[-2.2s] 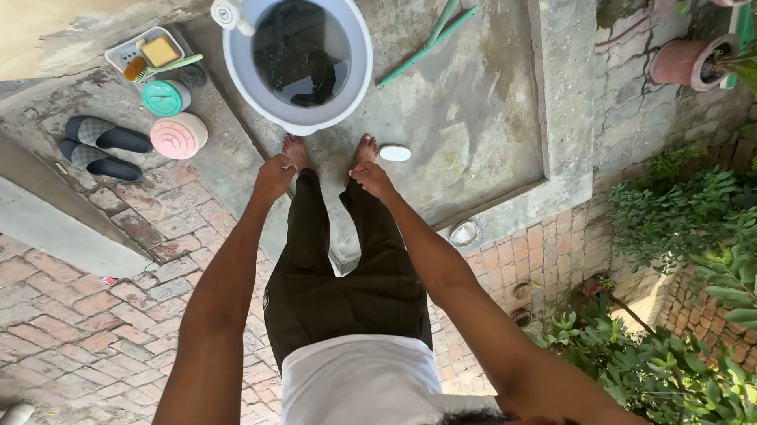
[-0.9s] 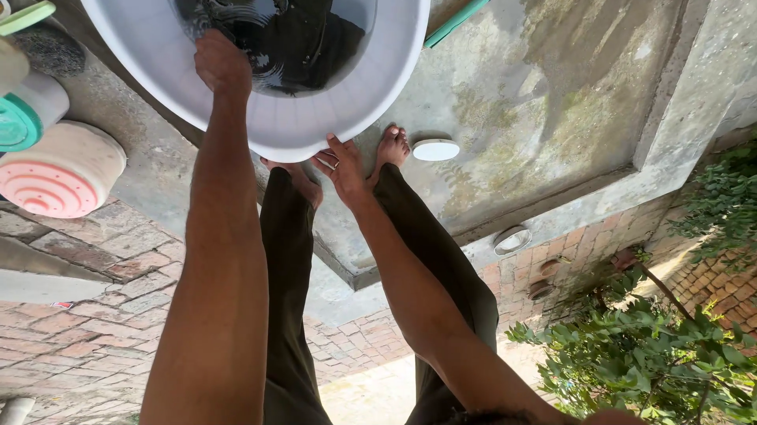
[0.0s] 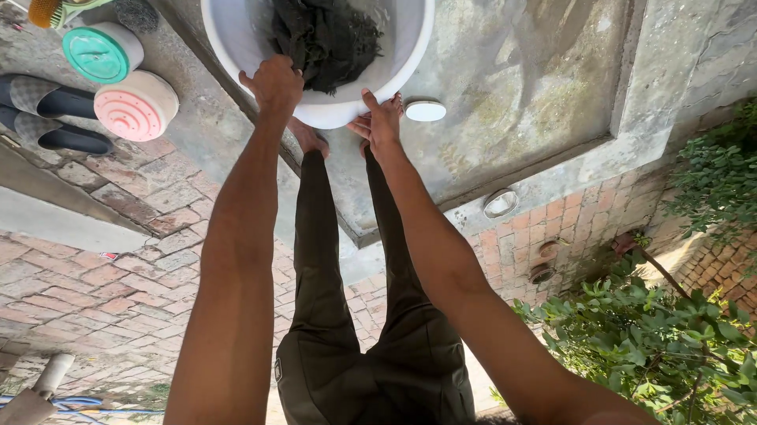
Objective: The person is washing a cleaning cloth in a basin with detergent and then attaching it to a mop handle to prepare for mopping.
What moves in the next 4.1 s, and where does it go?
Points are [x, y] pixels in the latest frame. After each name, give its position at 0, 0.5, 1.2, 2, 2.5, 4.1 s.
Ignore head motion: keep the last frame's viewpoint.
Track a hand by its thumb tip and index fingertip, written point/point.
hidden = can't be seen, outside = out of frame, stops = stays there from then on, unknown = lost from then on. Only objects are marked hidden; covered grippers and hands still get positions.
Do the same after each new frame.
pale lavender plastic basin: [317, 41] [297, 47] [298, 53] [336, 50] [392, 40] [205, 34]
dark cleaning cloth: [324, 42] [297, 29] [295, 27] [307, 24] [263, 17] [238, 21]
left hand: [298, 75]/[292, 76] [277, 21]/[266, 19] [268, 13]/[254, 20] [285, 35]/[284, 47] [270, 27]/[266, 42] [263, 56]/[259, 74]
right hand: [365, 90]/[369, 95] [353, 23]/[350, 43] [350, 17]/[348, 31] [375, 39]/[383, 51] [376, 10]/[386, 20] [342, 61]/[345, 61]

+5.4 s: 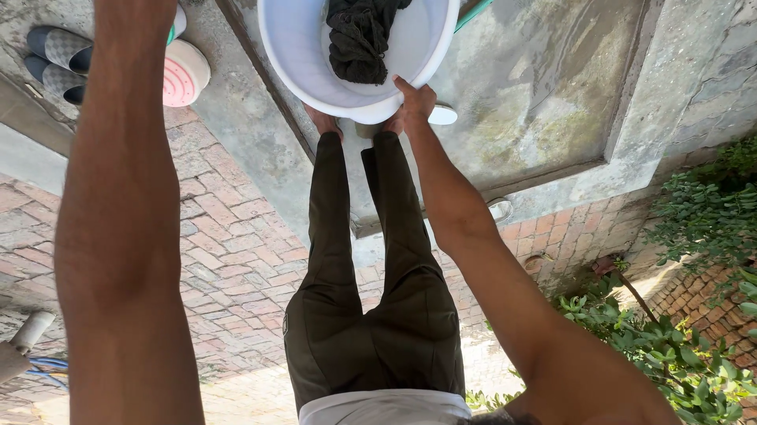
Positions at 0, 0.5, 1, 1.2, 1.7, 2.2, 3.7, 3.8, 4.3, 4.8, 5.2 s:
pale lavender plastic basin: [358, 38] [356, 34] [354, 34] [349, 34] [346, 39] [346, 49] [468, 5] [452, 11] [398, 22] [392, 22] [459, 12]
dark cleaning cloth: [360, 39] [360, 39] [360, 39] [360, 39] [344, 33] [366, 56] [313, 78] [313, 76] [297, 79] [281, 86] [292, 90]
right hand: [396, 77]/[402, 81] [399, 70]/[407, 75] [403, 76]/[407, 75] [408, 84]/[411, 80] [417, 132]/[420, 126] [413, 132]/[414, 128] [433, 42]/[438, 46] [442, 34]/[447, 32] [429, 58]/[433, 56] [423, 56]/[425, 57] [418, 65]/[425, 64]

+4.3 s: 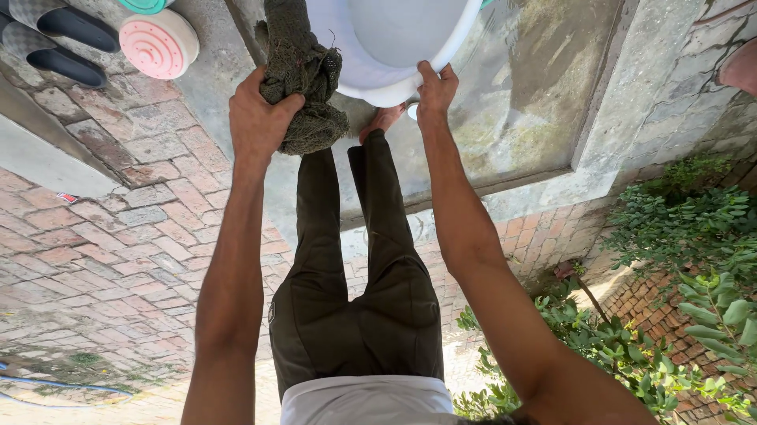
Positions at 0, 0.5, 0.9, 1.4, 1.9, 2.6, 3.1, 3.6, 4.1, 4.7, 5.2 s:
pale lavender plastic basin: [396, 29] [391, 29] [451, 27] [452, 23] [361, 28] [366, 9] stops
dark cleaning cloth: [300, 78] [284, 83] [291, 88] [287, 84] [341, 54] [351, 5] stops
left hand: [297, 98]/[284, 79] [279, 112]/[268, 97] [290, 112]/[279, 93] [295, 111]/[281, 92] [346, 63]/[328, 40] outside unknown
right hand: [421, 64]/[425, 61] [416, 62]/[417, 62] [411, 70]/[418, 70] [424, 67]/[427, 72] [419, 43]/[413, 46] outside [396, 76]/[389, 78] [412, 103]/[407, 103] [418, 157]/[417, 156] [411, 198]/[409, 198] [417, 215]/[413, 215]

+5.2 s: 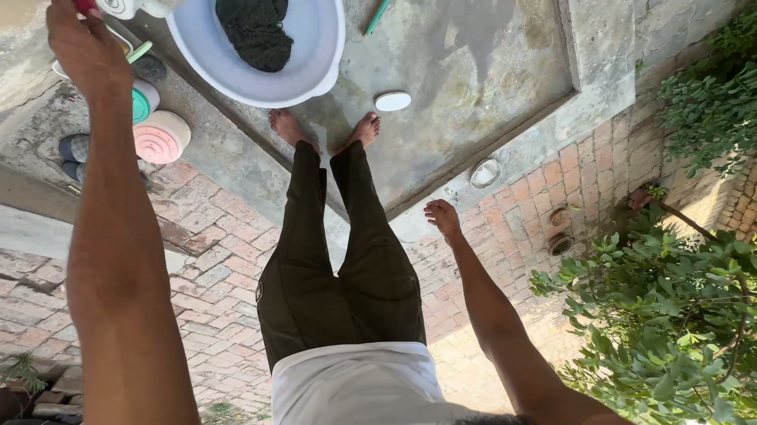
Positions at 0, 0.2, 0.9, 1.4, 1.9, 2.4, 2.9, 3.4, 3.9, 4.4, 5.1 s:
yellow detergent bottle: hidden hidden hidden hidden hidden outside outside outside outside [355, 27] [369, 16]
yellow bottle cap: hidden hidden hidden hidden hidden outside hidden hidden hidden hidden [389, 6]
red tap handle: [85, 6] outside outside outside hidden hidden hidden hidden hidden hidden hidden
left hand: [87, 14]/[86, 0] [106, 45]/[70, 13] [263, 196]/[262, 194] [310, 92]/[310, 88] [443, 33]/[433, 33] [495, 38]/[483, 47] [480, 112]/[472, 118] [544, 26]/[535, 27] [511, 86]/[509, 83] [501, 142]/[501, 140] [485, 136]/[486, 133]
right hand: [428, 204]/[426, 205] [426, 217]/[423, 218] [452, 148]/[448, 147] [524, 13]/[521, 17] outside outside outside outside outside [379, 27]/[372, 14] [392, 14]/outside

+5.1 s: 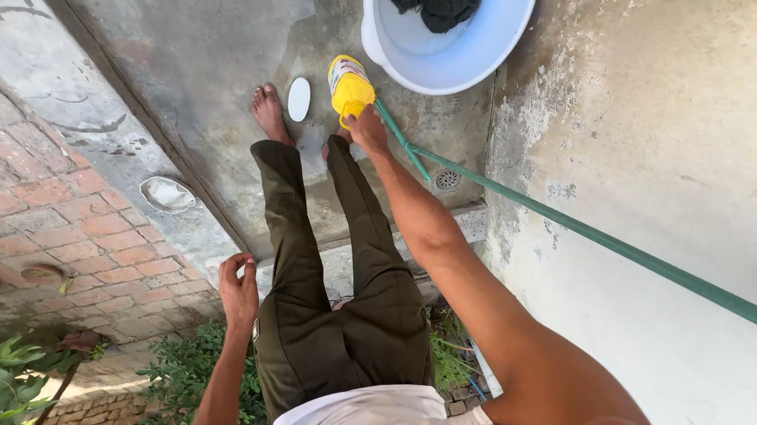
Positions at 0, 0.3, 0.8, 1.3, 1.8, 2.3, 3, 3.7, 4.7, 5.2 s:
yellow detergent bottle: [350, 89] [360, 82] [368, 90] [380, 89] [368, 93] [368, 93] [361, 90] [374, 115] [411, 177] [398, 170]
yellow bottle cap: [352, 111] [368, 110] [359, 119] [347, 129] [334, 141] [318, 171] [306, 172] [338, 171] [407, 255] [415, 236]
left hand: [250, 262]/[249, 259] [248, 260]/[248, 257] [247, 263]/[249, 257] [247, 268]/[249, 260] [277, 235]/[264, 220] [328, 172]/[316, 165] [319, 178]/[305, 157] [333, 185]/[339, 149] [380, 266]/[395, 238] [387, 242]/[401, 213]
right hand: [347, 115]/[366, 109] [360, 108]/[384, 114] [370, 119]/[383, 108] [372, 120]/[389, 102] [331, 154]/[336, 129] [332, 184]/[338, 154] [351, 138]/[358, 130] [355, 161]/[357, 151] [384, 155]/[372, 132] [367, 150]/[356, 135]

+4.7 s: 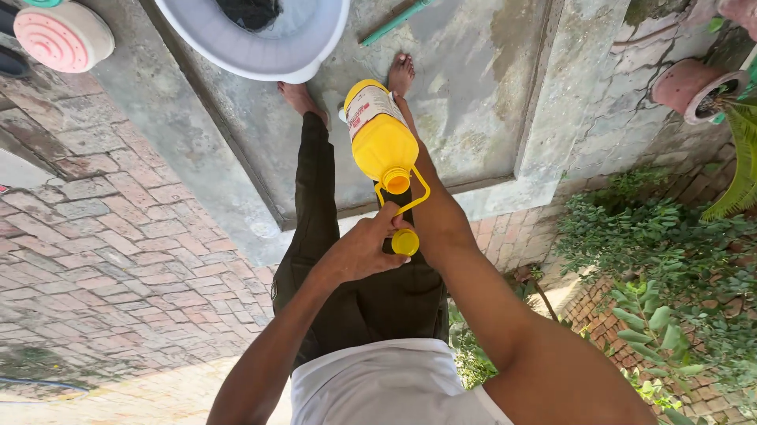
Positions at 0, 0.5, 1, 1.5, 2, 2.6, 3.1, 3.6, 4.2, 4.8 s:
yellow detergent bottle: [380, 133] [373, 136] [376, 119] [387, 116] [390, 108] [380, 102] [367, 94] stops
yellow bottle cap: [405, 242] [388, 225] [368, 175] [365, 150] [358, 133] [342, 120] [327, 107] stops
left hand: [406, 261]/[396, 226] [389, 241]/[375, 206] [373, 187]/[358, 150] [372, 163]/[355, 119] [365, 146]/[348, 107] [350, 134]/[330, 101] [335, 120]/[314, 87] stops
right hand: [396, 90]/[364, 96] [389, 100]/[368, 107] [417, 105]/[394, 107] [433, 112]/[410, 111] [443, 111]/[422, 111] [438, 106]/[415, 106] [426, 99]/[407, 101] stops

